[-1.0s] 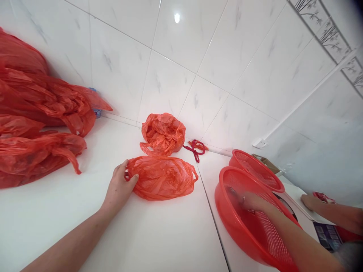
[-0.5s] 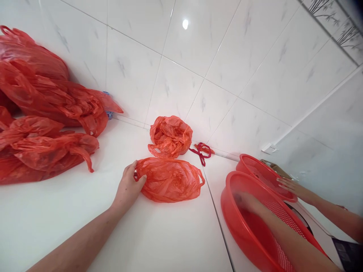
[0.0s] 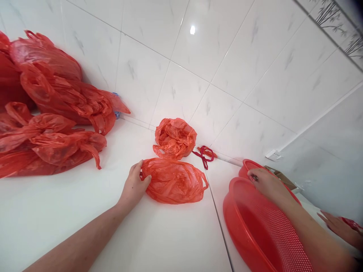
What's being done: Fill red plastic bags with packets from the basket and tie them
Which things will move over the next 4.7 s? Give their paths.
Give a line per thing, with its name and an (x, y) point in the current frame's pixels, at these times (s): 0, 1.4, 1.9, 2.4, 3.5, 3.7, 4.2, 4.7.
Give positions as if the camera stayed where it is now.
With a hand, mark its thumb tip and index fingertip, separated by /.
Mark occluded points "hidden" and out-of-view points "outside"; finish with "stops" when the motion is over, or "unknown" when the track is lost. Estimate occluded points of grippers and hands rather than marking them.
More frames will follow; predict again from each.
red plastic bag: (175, 181) (175, 181) (175, 181) (175, 180) (172, 181) (175, 181) (178, 181) (182, 177)
handful of red snack packets: (254, 178) (170, 182) (170, 182) (170, 182) (170, 182) (170, 182) (173, 175) hidden
left hand: (150, 174)/(144, 161) (149, 176)/(145, 160) (149, 176)/(144, 160) (149, 176)/(144, 161) (143, 171)/(140, 155) (149, 169)/(139, 155) (152, 153)/(146, 147) (160, 151)/(151, 133)

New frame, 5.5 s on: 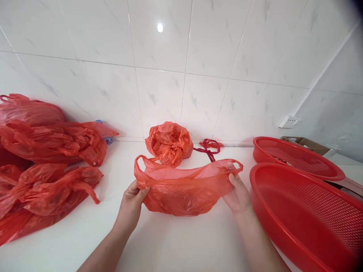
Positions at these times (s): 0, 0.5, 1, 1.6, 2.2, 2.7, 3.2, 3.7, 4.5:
red plastic bag: (183, 190) (182, 193) (181, 193) (178, 198) (176, 202) (180, 203) (176, 211) (177, 213) (171, 224)
left hand: (149, 186)/(150, 183) (155, 191)/(151, 174) (152, 186)/(156, 184) (152, 185)/(155, 181) (152, 193)/(157, 184) (155, 194)/(164, 177) (161, 193)/(164, 191) (154, 187)/(164, 188) (162, 194)/(164, 201)
right hand: (229, 173)/(226, 163) (227, 170)/(217, 169) (212, 175)/(198, 173) (225, 169)/(209, 167) (208, 175)/(206, 176) (198, 180)/(190, 181) (197, 181)/(191, 182) (198, 183)/(198, 188) (169, 204)/(173, 182)

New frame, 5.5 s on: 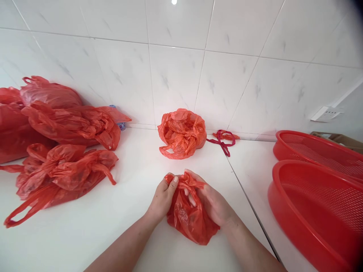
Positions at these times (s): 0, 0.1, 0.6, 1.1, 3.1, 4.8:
red plastic bag: (192, 213) (191, 214) (190, 214) (198, 218) (115, 164) (78, 164)
red bag stuffed with plastic bags: (182, 132) (182, 132) (182, 132) (182, 132) (182, 132) (192, 134)
left hand: (179, 177)/(183, 186) (180, 179)/(181, 190) (182, 181)/(173, 187) (185, 205)/(190, 210) (109, 162)/(110, 158) (176, 114)/(174, 116)
right hand: (204, 183)/(189, 172) (214, 177)/(187, 173) (189, 197)/(188, 172) (198, 191)/(197, 190) (197, 179)/(195, 177) (201, 178)/(198, 179)

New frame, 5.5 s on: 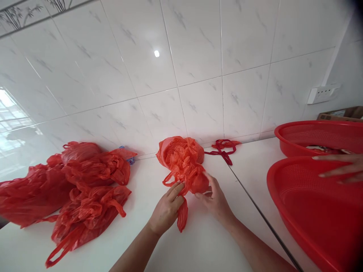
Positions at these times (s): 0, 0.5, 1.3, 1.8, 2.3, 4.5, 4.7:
red plastic bag: (190, 185) (194, 184) (200, 183) (188, 199) (184, 194) (190, 214) (195, 217)
left hand: (178, 199)/(183, 205) (154, 152)/(154, 149) (178, 155)/(176, 142) (178, 202)/(179, 197) (162, 194)/(161, 198) (183, 225)/(181, 211) (182, 229)/(185, 208)

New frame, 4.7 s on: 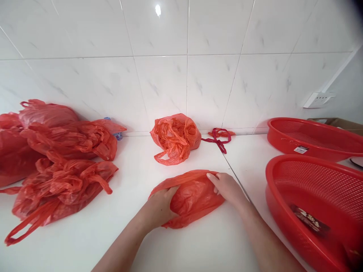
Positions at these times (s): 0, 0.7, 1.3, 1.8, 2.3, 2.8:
red plastic basket: (318, 208) (318, 208) (318, 208) (318, 208) (318, 208) (362, 238)
right hand: (209, 173)/(213, 186) (194, 187)/(193, 177) (197, 183)/(199, 175) (200, 182)/(196, 175) unknown

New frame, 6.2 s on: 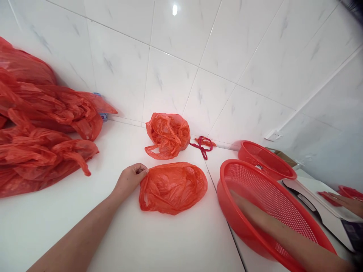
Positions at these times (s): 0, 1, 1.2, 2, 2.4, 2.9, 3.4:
red plastic bag: (173, 187) (172, 188) (173, 188) (168, 187) (173, 185) (172, 186) (181, 183)
handful of dark red snack packets: hidden hidden (246, 188) (173, 186) (173, 189) (173, 189) (178, 187)
left hand: (148, 170)/(147, 175) (147, 171)/(146, 175) (147, 171)/(147, 175) (147, 171)/(147, 174) (147, 171)/(147, 174) (148, 175)/(142, 165) (148, 163)/(140, 142)

